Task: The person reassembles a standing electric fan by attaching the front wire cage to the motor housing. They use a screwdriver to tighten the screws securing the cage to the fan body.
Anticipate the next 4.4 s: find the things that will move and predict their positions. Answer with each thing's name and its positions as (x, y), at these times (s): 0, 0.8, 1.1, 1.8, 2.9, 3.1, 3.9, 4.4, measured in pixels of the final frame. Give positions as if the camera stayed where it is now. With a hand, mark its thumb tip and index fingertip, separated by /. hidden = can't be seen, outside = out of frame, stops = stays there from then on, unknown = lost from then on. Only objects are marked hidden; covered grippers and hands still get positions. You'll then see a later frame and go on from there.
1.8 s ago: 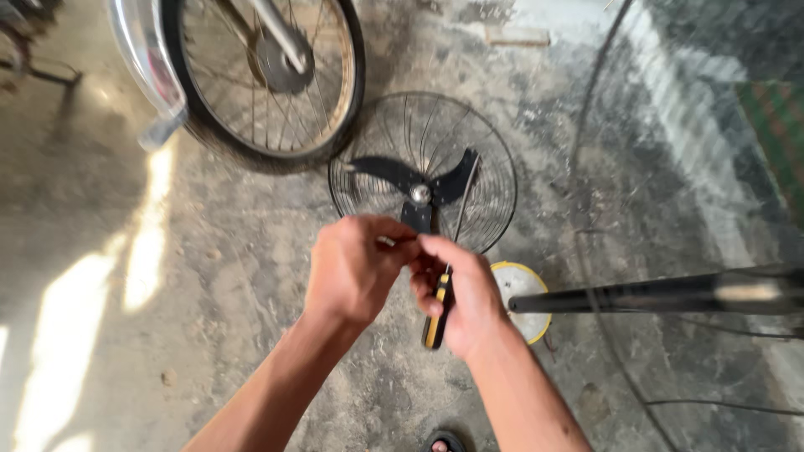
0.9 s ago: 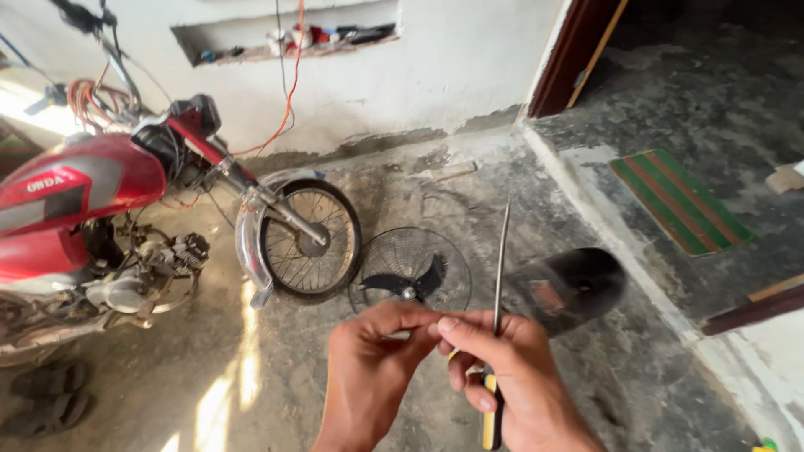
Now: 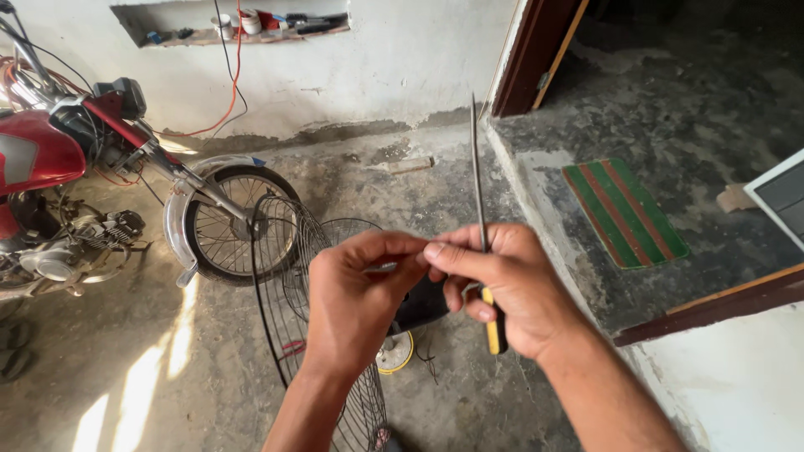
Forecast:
yellow and black screwdriver: (485, 249) (425, 221) (385, 245) (273, 360) (446, 233) (437, 203) (382, 206) (377, 259)
small metal screw: (425, 254) (381, 256) (332, 281) hidden hidden hidden hidden hidden
left hand: (426, 256)/(431, 246) (383, 257)/(378, 240) (330, 301)/(319, 265) (163, 437)/(190, 408) (409, 261)/(407, 258) (407, 235)/(404, 238) (377, 236)/(373, 243) (354, 208)/(333, 208)
right hand: (434, 251)/(431, 256) (388, 242)/(387, 249) (340, 265)/(342, 269) (220, 380)/(232, 376) (416, 249)/(411, 259) (416, 224)/(409, 231) (380, 226)/(380, 234) (388, 268)/(385, 270)

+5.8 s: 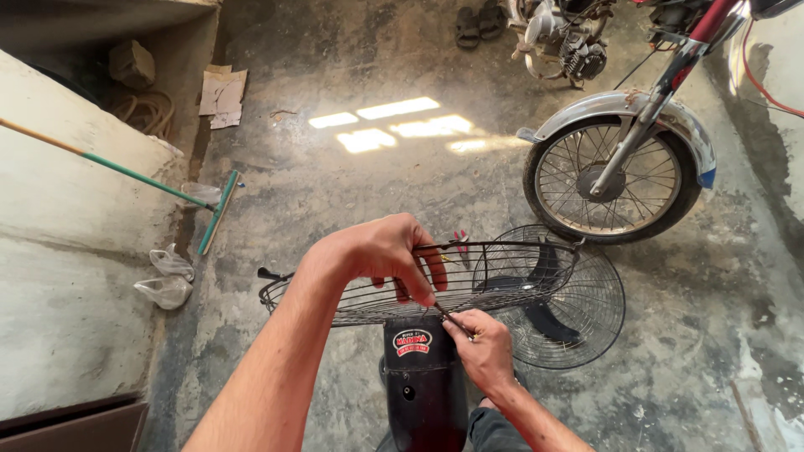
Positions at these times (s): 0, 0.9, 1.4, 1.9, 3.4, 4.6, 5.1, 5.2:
yellow and black screwdriver: (457, 323) (450, 320) (443, 320) (446, 323) stops
right hand: (447, 322)/(447, 316) (447, 321)/(451, 316) (450, 323)/(452, 316) (450, 318)/(452, 309) (451, 320)/(454, 315) (448, 318)/(460, 330) (449, 318)/(453, 312) (449, 317)/(451, 310)

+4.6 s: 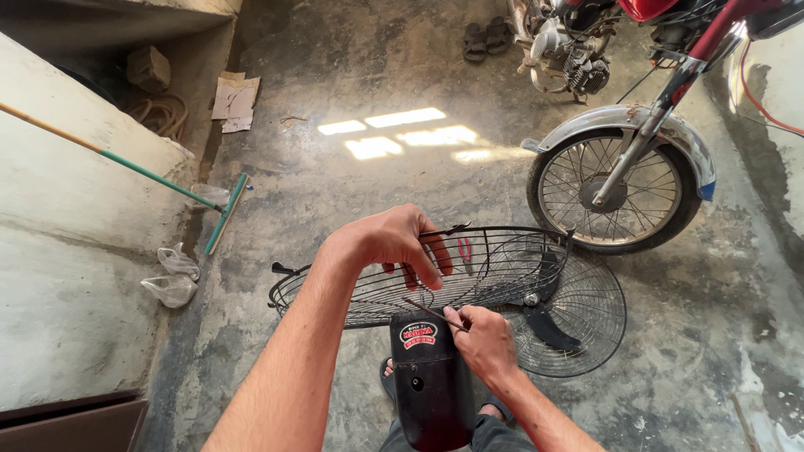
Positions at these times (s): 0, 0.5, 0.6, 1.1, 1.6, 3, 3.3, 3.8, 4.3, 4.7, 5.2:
yellow and black screwdriver: (445, 319) (442, 320) (440, 322) (441, 319) (461, 333) (510, 303) (515, 299) (515, 299) (511, 296) (511, 296) (502, 293)
left hand: (434, 291)/(444, 270) (433, 289)/(444, 270) (433, 289)/(444, 269) (433, 286)/(444, 267) (429, 279)/(433, 252) (443, 319)/(437, 306) stops
right hand: (447, 314)/(459, 327) (448, 314)/(453, 308) (448, 312)/(450, 306) (448, 311)/(451, 309) (466, 347)/(465, 340) (517, 311)/(517, 294) (517, 306)/(522, 294) (519, 300)/(524, 293) (512, 292)/(518, 292) (514, 292)/(521, 292) (502, 285)/(512, 288)

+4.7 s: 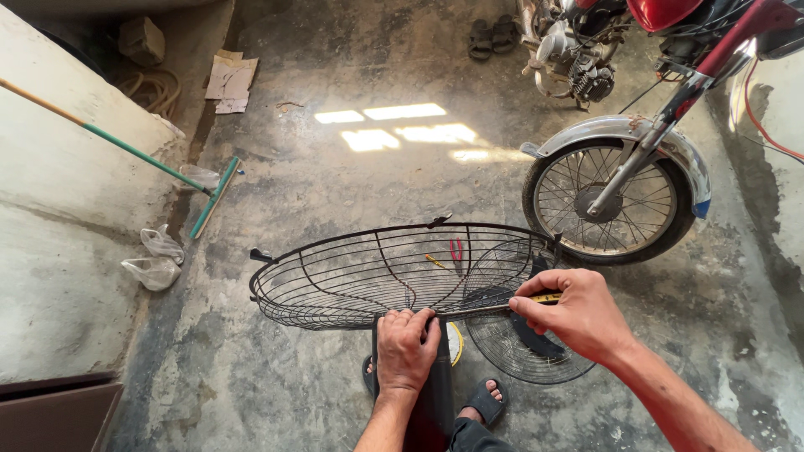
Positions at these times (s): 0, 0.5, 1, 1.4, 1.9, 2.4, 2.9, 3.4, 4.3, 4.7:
yellow and black screwdriver: (509, 305) (500, 302) (497, 302) (499, 300) (497, 292) (490, 284) (492, 285) stops
right hand: (513, 301)/(519, 302) (501, 294)/(510, 297) (499, 302)/(499, 279) (505, 304)/(512, 286) (494, 284)/(503, 281) (493, 276)/(506, 272) (499, 283)/(505, 274) (503, 281)/(507, 253) (504, 286)/(508, 254) (499, 277)/(505, 259)

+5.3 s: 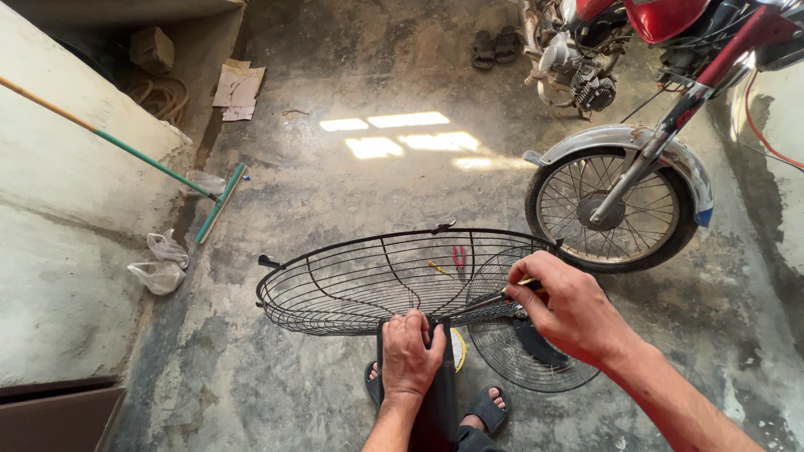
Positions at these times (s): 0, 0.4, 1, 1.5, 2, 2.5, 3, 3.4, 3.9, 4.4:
right hand: (511, 292)/(516, 281) (515, 293)/(519, 283) (512, 293)/(517, 285) (513, 292)/(518, 282) (503, 284)/(510, 269) (498, 267)/(516, 263) (506, 298)/(502, 289) (504, 287)/(503, 284) (503, 301)/(500, 287) (502, 292)/(505, 282)

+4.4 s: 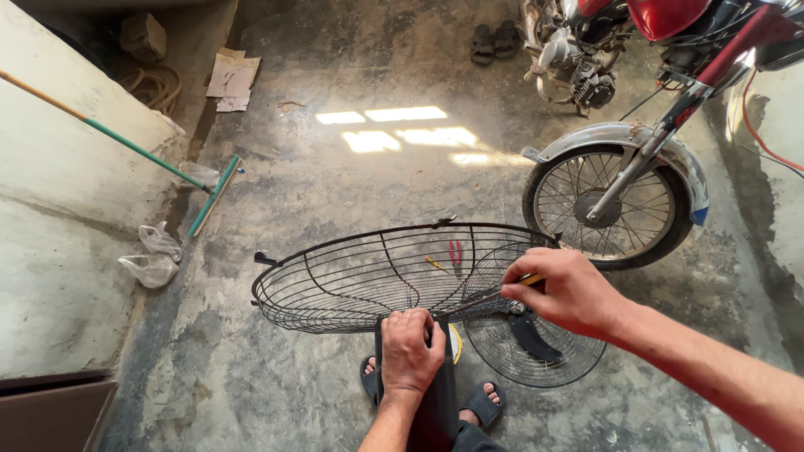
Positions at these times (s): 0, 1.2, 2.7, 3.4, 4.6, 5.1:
yellow and black screwdriver: (501, 291) (481, 306) stops
right hand: (506, 294)/(509, 283) (513, 300)/(524, 293) (508, 302)/(512, 304) (511, 299)/(509, 301) (500, 311)/(507, 319) (519, 311)/(521, 317)

